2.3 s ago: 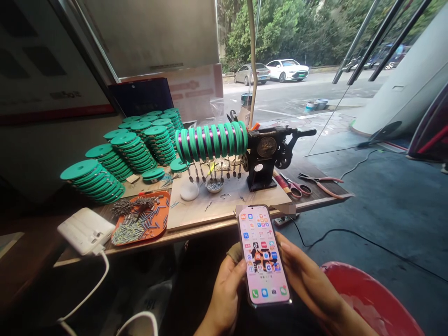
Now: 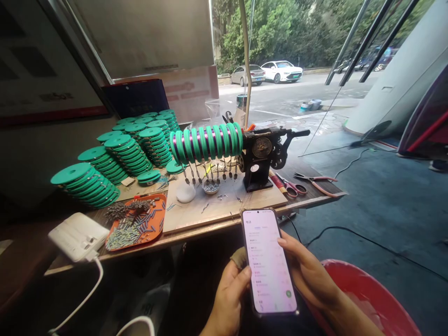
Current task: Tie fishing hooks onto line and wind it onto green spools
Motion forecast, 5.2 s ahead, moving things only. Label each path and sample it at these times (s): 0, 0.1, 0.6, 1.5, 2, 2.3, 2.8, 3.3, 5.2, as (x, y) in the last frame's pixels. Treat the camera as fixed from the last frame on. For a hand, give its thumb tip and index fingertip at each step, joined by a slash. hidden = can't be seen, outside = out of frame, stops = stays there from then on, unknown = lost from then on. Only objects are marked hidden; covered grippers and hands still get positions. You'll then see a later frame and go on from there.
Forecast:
smartphone: (269, 261) (266, 260) (262, 257) (292, 265) (294, 195) (294, 168) stops
thin metal needle: hidden hidden hidden hidden (242, 252) (225, 241) (220, 238) hidden hidden
left hand: (251, 263)/(257, 247) (250, 262)/(255, 246) (244, 257)/(249, 241) (252, 256)/(254, 241) (241, 262)/(230, 233) (226, 249)/(214, 230) (222, 242)/(209, 228) (200, 192)/(198, 192) unknown
right hand: (274, 238)/(261, 226) (277, 246)/(261, 231) (278, 265)/(259, 240) (312, 239)/(287, 242) unknown

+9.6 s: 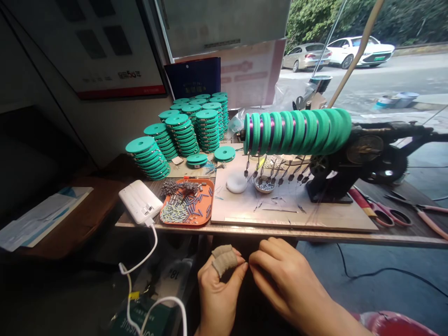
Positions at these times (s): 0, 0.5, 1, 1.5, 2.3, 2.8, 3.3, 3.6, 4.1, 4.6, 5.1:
thin metal needle: (248, 262) (247, 262) hidden hidden hidden hidden (258, 253) (256, 255) (253, 255) (253, 256) hidden
left hand: (244, 262)/(245, 263) (242, 261)/(245, 262) (242, 261)/(245, 262) (240, 263)/(244, 263) (242, 257)/(245, 259) (248, 247)/(251, 246) (252, 254)/(258, 253) (253, 255)/(253, 257) (251, 258)/(251, 259) (250, 257)/(250, 258) (248, 258)/(253, 261)
right hand: (257, 263)/(252, 274) (255, 262)/(251, 274) (254, 263)/(252, 275) (253, 263)/(252, 277) (281, 200)/(278, 202) (276, 213)/(273, 219) (262, 252)/(260, 261) (260, 252)/(258, 260) (257, 254)/(255, 266) (256, 255)/(254, 266) (256, 258)/(254, 268)

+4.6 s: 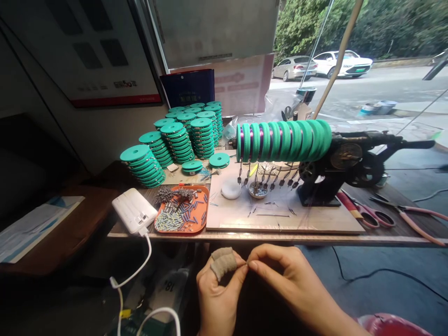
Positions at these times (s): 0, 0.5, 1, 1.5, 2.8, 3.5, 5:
left hand: (245, 264)/(245, 265) (243, 265)/(249, 269) (245, 262)/(244, 263) (244, 263)/(244, 265) (240, 264)/(248, 268) (241, 264)/(246, 268) (237, 224)/(238, 227)
right hand: (251, 262)/(249, 273) (251, 265)/(250, 276) (252, 262)/(250, 273) (250, 262)/(249, 273) (251, 265)/(248, 275) (251, 264)/(248, 275) (262, 246)/(262, 258)

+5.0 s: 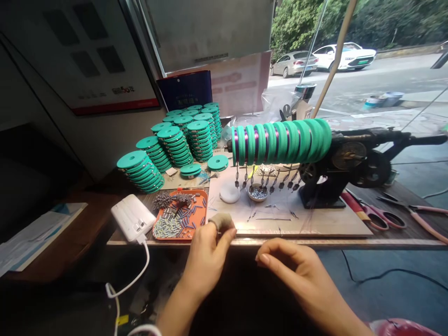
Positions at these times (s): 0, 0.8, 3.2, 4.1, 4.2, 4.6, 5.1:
thin metal needle: hidden (246, 274) (246, 289) (244, 285) (244, 284) stops
left hand: (235, 231)/(236, 234) (246, 275)/(242, 275) (245, 295)/(245, 293) (241, 273)/(246, 280) (240, 272)/(243, 282) (244, 281)/(246, 284) (243, 281)/(246, 287)
right hand: (261, 255)/(261, 267) (249, 272)/(248, 284) unknown

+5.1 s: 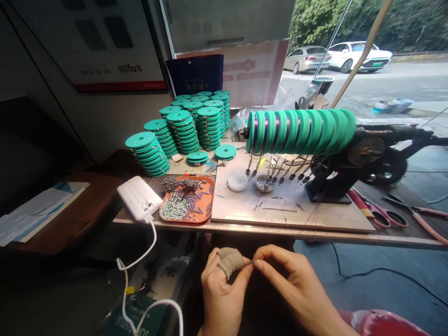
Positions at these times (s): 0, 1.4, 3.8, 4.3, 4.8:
thin metal needle: (253, 262) (253, 263) hidden hidden (252, 252)
right hand: (257, 258)/(255, 271) (259, 259)/(259, 272) (263, 225)/(260, 231) (266, 246)/(258, 251) (261, 250)/(253, 256)

